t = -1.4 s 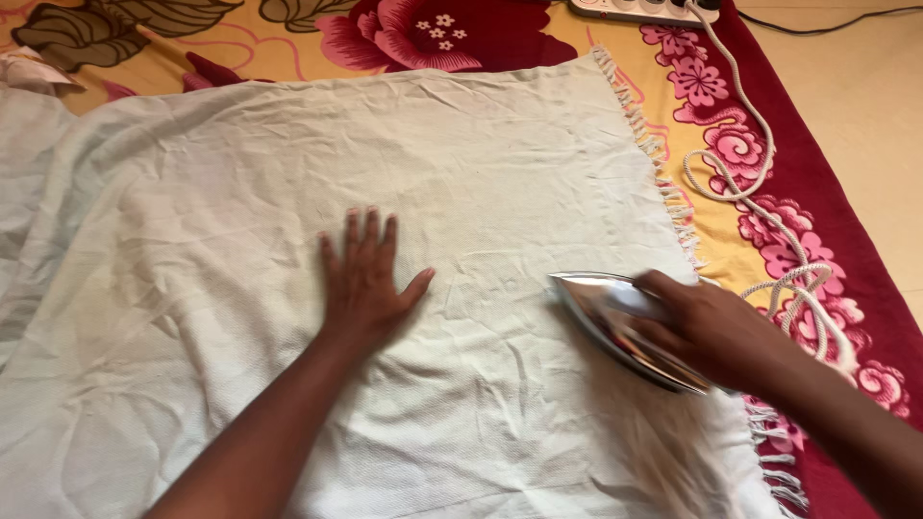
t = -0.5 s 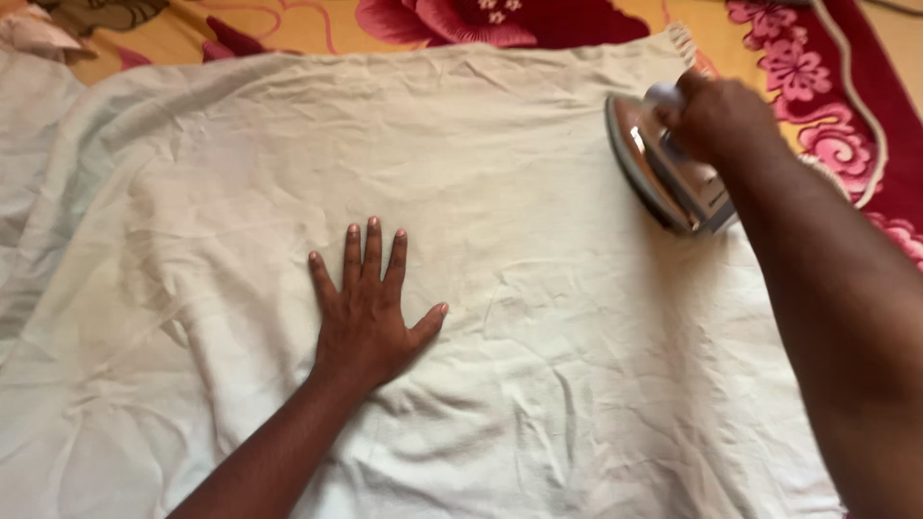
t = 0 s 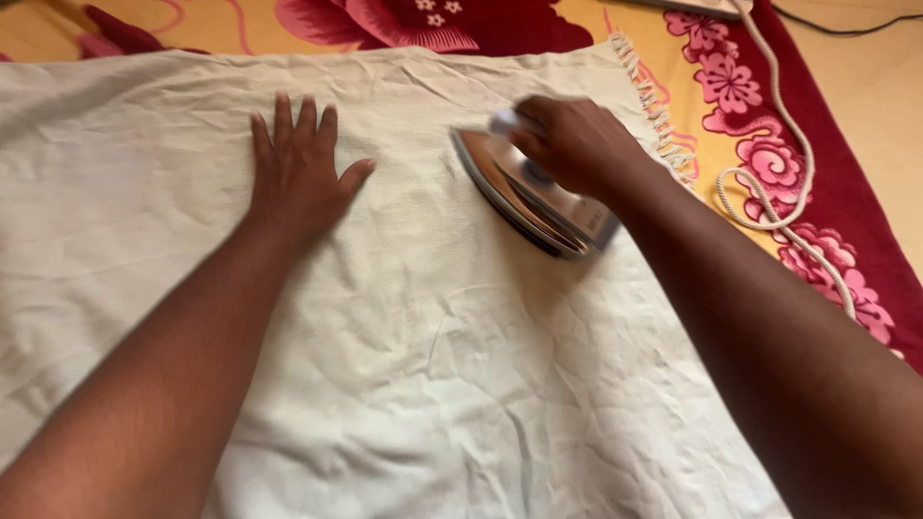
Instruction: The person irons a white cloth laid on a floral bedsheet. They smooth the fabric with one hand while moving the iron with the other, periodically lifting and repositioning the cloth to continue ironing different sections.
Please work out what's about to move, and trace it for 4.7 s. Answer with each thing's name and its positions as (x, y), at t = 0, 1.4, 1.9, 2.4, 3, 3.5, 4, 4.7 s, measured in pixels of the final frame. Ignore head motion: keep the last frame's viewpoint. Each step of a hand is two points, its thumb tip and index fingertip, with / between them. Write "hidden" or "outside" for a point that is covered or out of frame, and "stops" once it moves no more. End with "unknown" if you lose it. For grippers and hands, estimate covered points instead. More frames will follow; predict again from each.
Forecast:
electric clothes iron: (537, 187) (660, 118) (608, 184) (684, 138) outside outside outside outside
left hand: (373, 164)/(327, 105) (388, 182)/(336, 110) (397, 192)/(346, 116) (397, 191)/(350, 116) (443, 271)/(410, 219) (554, 408)/(511, 328) stops
right hand: (515, 136)/(523, 115) (658, 61)/(672, 55) (598, 151)/(604, 124) (687, 86)/(706, 81) outside outside outside outside

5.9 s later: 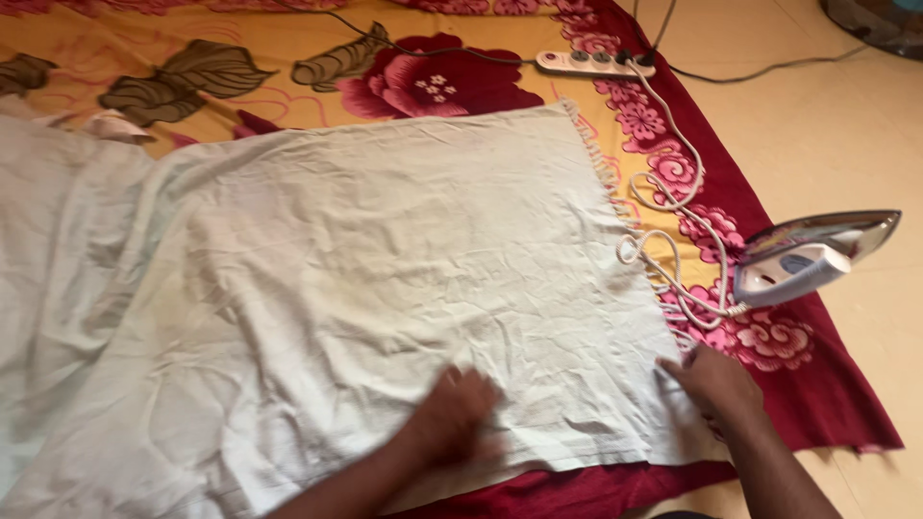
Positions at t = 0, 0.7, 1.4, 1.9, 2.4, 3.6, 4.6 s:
white fringed cloth: (325, 310) (292, 336) (307, 287) (307, 282) (280, 278) (184, 351) (232, 324)
left hand: (497, 439)/(487, 403) (509, 448)/(503, 444) (572, 304)/(527, 289) (511, 229)/(501, 222) (465, 167)/(450, 166) (144, 221)/(90, 192) (554, 412)/(548, 408)
right hand: (662, 362)/(690, 365) (654, 376)/(672, 379) (562, 348)/(559, 312) (516, 359)/(512, 322) (466, 380)/(455, 335) (362, 367)/(369, 368) (499, 226)/(508, 232)

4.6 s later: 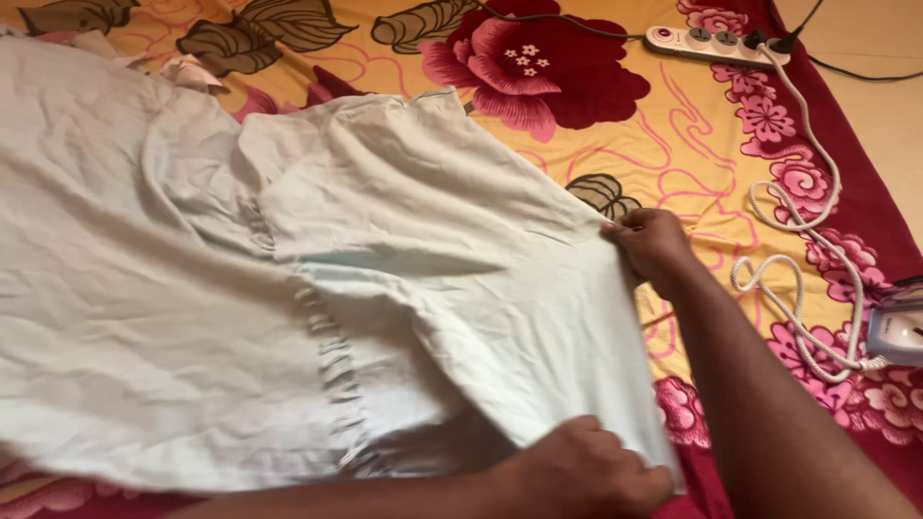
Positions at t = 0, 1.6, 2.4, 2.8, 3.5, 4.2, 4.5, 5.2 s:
white fringed cloth: (296, 281) (447, 259) (427, 267) (389, 229) (368, 239) (393, 251) (403, 259) (393, 272)
right hand: (602, 230)/(611, 239) (668, 321)/(667, 331) (670, 321)/(686, 321) (715, 306)/(742, 283) (748, 389)/(735, 387) (473, 422)/(479, 414) (485, 456)/(484, 447) (528, 217)/(543, 170)

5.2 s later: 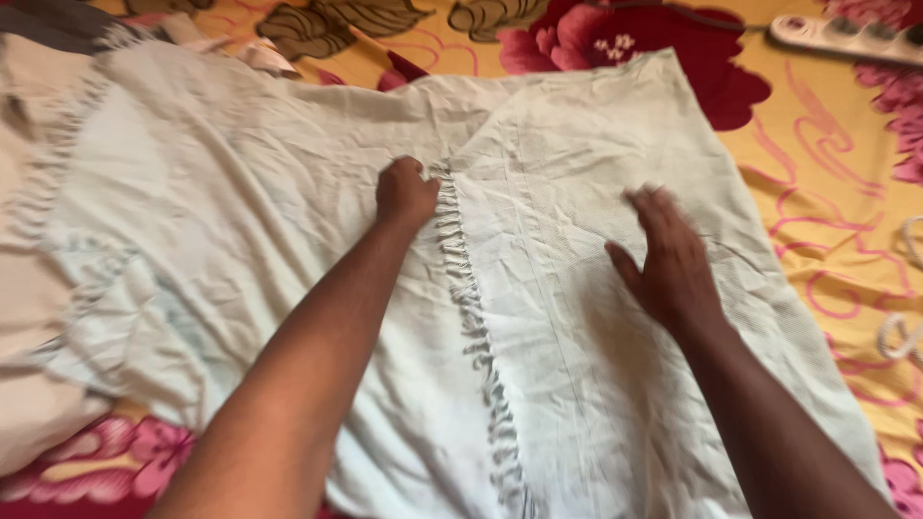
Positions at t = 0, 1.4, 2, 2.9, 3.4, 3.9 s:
white fringed cloth: (447, 288) (449, 277) (461, 270) stops
left hand: (441, 180)/(422, 170) (488, 134)/(469, 123) (496, 95)/(474, 102) (533, 138)/(508, 91) (536, 156)/(514, 110) (555, 96)/(550, 73)
right hand: (607, 257)/(631, 202) (580, 234)/(603, 199) (586, 231)/(607, 199) (599, 232)/(620, 202) (658, 185)/(705, 147) (653, 184)/(699, 152)

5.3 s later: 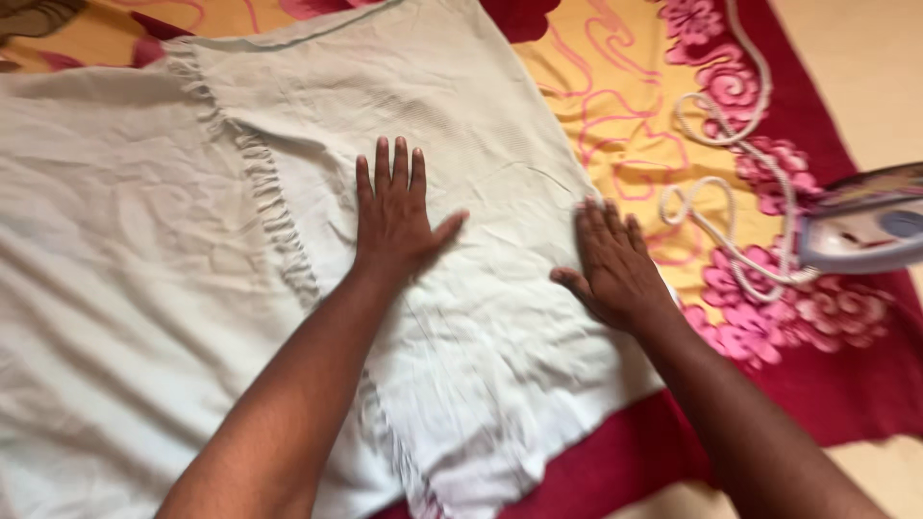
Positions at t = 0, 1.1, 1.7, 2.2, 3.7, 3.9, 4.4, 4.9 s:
white fringed cloth: (310, 252) (289, 222) (302, 226) (310, 226) (299, 225) (299, 230) (299, 238) (314, 241)
left hand: (464, 217)/(418, 152) (431, 405)/(431, 405) (434, 379)/(426, 362) (488, 461)/(471, 454) (469, 421)/(461, 428) (477, 464)/(452, 445) (465, 425)/(425, 334) (455, 424)/(396, 312)
right hand: (551, 267)/(586, 202) (713, 322)/(721, 311) (742, 298)/(744, 286) (753, 304)/(750, 294) (741, 319)/(738, 308) (741, 325)/(731, 309) (690, 323)/(720, 282) (585, 368)/(609, 288)

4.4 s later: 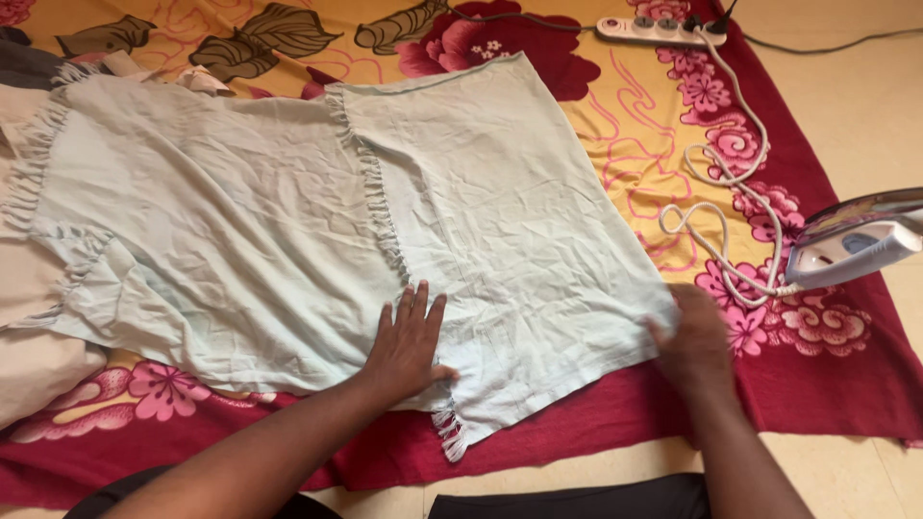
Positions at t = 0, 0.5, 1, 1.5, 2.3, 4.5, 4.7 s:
white fringed cloth: (361, 238) (369, 245) (369, 245) (369, 245) (360, 235) (363, 263) (358, 264)
left hand: (458, 372)/(438, 297) (452, 378)/(420, 288) (463, 393)/(438, 318) (355, 139)/(355, 139) (337, 114)/(327, 106) (378, 146)/(358, 106) (373, 148)/(352, 108)
right hand: (643, 321)/(666, 291) (562, 358)/(586, 296) (577, 368)/(594, 326) (546, 146)/(561, 151) (486, 99)/(490, 89) (512, 76)/(519, 84) (483, 111)/(491, 82)

